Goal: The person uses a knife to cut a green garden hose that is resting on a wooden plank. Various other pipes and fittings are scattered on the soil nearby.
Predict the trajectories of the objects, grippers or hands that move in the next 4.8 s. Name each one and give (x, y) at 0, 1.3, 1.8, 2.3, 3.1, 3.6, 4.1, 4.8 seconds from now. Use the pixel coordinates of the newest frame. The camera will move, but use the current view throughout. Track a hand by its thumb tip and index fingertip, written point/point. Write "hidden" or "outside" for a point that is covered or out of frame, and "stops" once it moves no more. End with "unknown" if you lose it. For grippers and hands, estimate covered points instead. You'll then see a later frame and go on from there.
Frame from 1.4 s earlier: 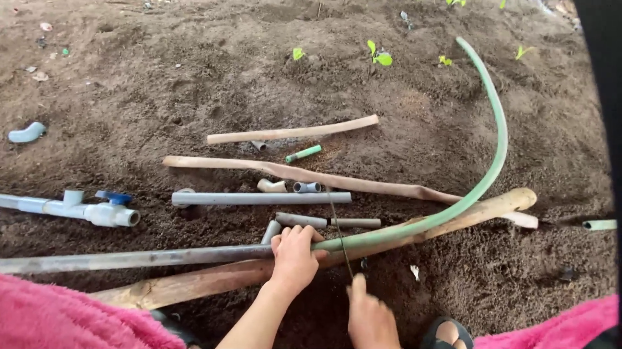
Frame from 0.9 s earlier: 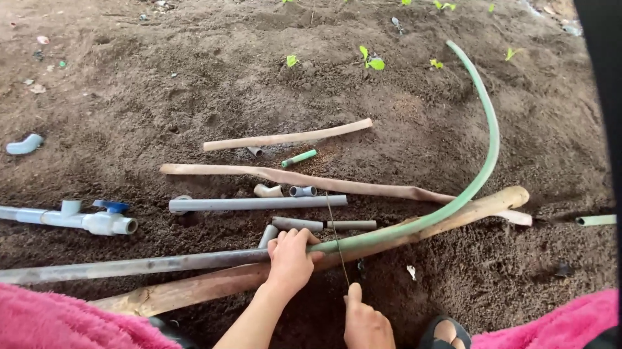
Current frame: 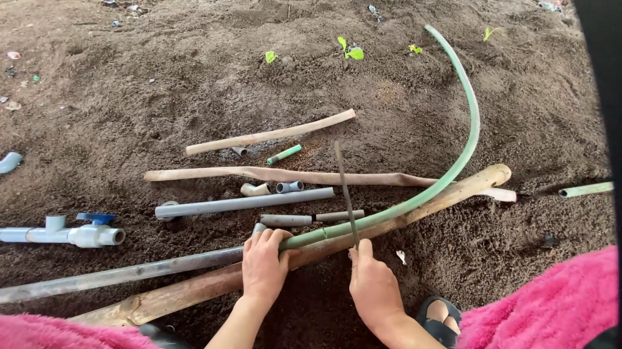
long green and grey garden hose: (325, 234) (329, 221) (331, 234) stops
knife with long dark blade: (354, 229) (340, 244) (339, 257) (343, 264) (334, 244) (336, 245) (341, 268) (342, 258)
left hand: (292, 251)/(288, 238) (292, 239)/(291, 228) (310, 243)/(303, 239) (306, 240)/(300, 238) (308, 238)/(302, 239) (308, 240)/(302, 238) (305, 239)/(300, 236) (302, 243)/(303, 237)
right hand: (353, 255)/(360, 261) (342, 277)/(347, 284) (344, 284)/(348, 291) (350, 295)/(357, 299) (337, 263)/(344, 266) (339, 263)/(345, 268) (344, 294)/(350, 301) (360, 291)/(365, 304)

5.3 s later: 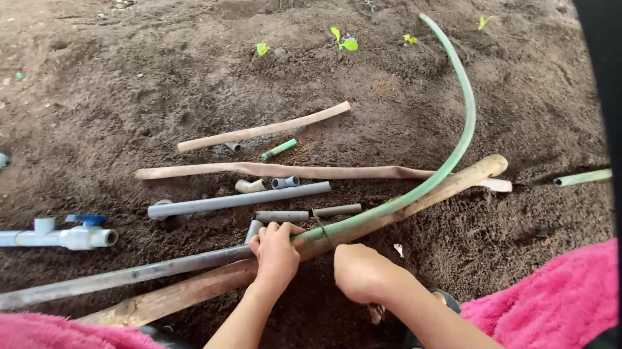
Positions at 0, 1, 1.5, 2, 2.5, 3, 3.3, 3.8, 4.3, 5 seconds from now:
knife with long dark blade: (333, 248) (332, 254) (331, 253) (331, 254) (335, 258) (331, 250) (337, 265) (333, 259) (333, 262) (339, 271)
right hand: (354, 276)/(357, 285) (348, 283)/(347, 290) (344, 280)/(344, 287) (344, 281)/(342, 284) (353, 287)/(350, 297) (335, 272)/(343, 276) (342, 292)/(350, 296) (338, 285)/(345, 290) (336, 282)/(344, 284) (347, 301)/(355, 300)

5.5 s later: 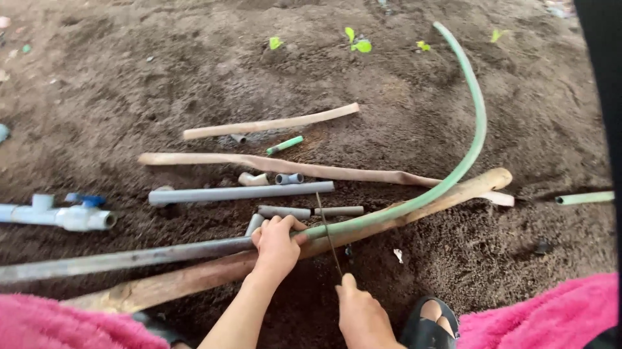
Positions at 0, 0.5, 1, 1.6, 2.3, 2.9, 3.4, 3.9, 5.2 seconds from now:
long green and grey garden hose: (327, 230) (324, 231) (327, 230) (331, 233) (328, 230) (331, 223) (327, 199) (341, 220) (337, 218)
knife with long dark blade: (338, 267) (337, 263) (338, 268) (338, 250) (344, 264) (351, 267) (342, 258) (350, 248) (347, 237)
left hand: (302, 236)/(301, 234) (301, 236)/(299, 235) (303, 237)/(302, 234) (304, 241)/(304, 236) (299, 237)/(301, 234) (305, 232)/(306, 223) (300, 205)/(295, 201) (314, 225)/(309, 227) (312, 227)/(308, 224)
right hand: (339, 294)/(348, 299) (341, 289)/(350, 292) (341, 296)/(350, 301) (340, 271)/(348, 277) (347, 288)/(353, 298) (357, 295)/(365, 301) (350, 298)/(357, 302) (350, 266)/(351, 279) (352, 254)/(355, 267)

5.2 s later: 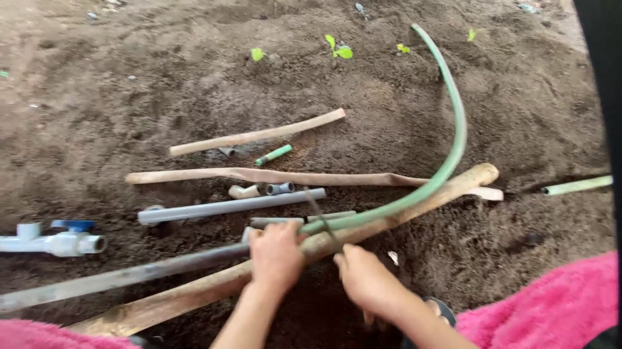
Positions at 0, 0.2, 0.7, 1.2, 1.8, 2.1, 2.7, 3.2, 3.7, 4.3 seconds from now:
long green and grey garden hose: (325, 225) (322, 225) (326, 226) (317, 223) (336, 233) (314, 229) (315, 228) (320, 228) (309, 226) (305, 232)
knife with long dark blade: (335, 243) (330, 242) (332, 238) (329, 250) (340, 240) (328, 264) (330, 261) (335, 262) (322, 263) (324, 278)
left hand: (301, 235)/(296, 232) (299, 232)/(294, 228) (303, 234)/(298, 229) (290, 235)/(284, 235) (312, 242)/(307, 234) (290, 238)/(287, 231) (292, 238)/(288, 231) (296, 238)/(292, 232) (284, 235)/(280, 230) (280, 241)/(277, 231)
right hand: (341, 260)/(345, 273) (334, 259)/(338, 270) (334, 249)/(328, 253) (332, 269)/(336, 283) (340, 254)/(340, 263) (333, 292)/(338, 302) (334, 282)/(338, 296) (337, 288)/(340, 296) (323, 287)/(330, 294) (329, 311)/(332, 314)

